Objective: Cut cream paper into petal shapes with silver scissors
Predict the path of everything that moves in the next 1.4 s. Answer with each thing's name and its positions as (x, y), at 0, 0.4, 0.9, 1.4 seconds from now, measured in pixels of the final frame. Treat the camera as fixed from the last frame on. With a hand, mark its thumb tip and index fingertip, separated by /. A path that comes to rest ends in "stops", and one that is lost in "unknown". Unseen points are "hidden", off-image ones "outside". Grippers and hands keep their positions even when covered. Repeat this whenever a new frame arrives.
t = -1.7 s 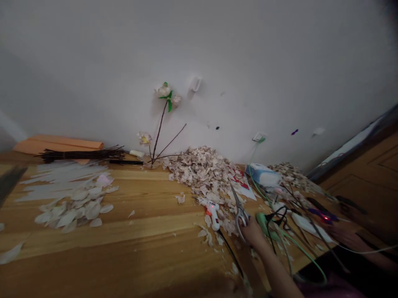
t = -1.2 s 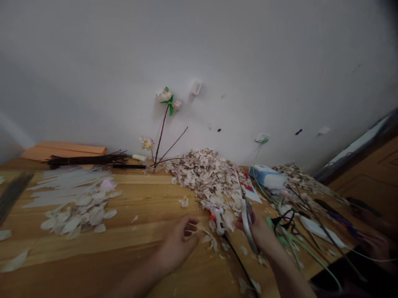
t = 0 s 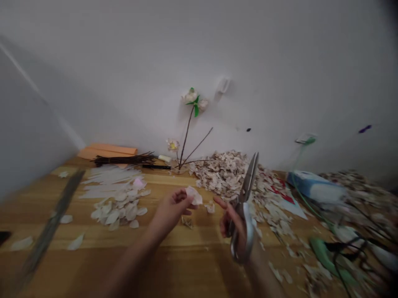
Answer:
silver scissors: (244, 205) (237, 200) (245, 196) hidden
cream paper piece: (194, 195) (182, 188) (181, 187) (184, 189)
left hand: (198, 197)/(194, 197) (184, 186)/(184, 188) (183, 184)/(181, 185) (186, 188)/(179, 188)
right hand: (226, 204)/(215, 204) (223, 194)/(217, 207) (233, 199)/(239, 204) unknown

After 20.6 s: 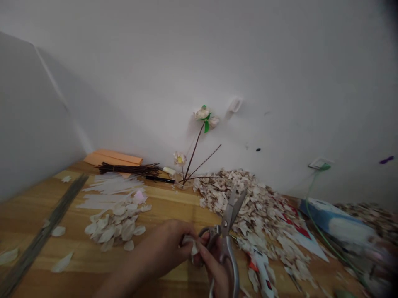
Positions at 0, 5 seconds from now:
cream paper piece: (192, 244) (191, 211)
left hand: (190, 242)/(200, 247) (193, 216)/(193, 222)

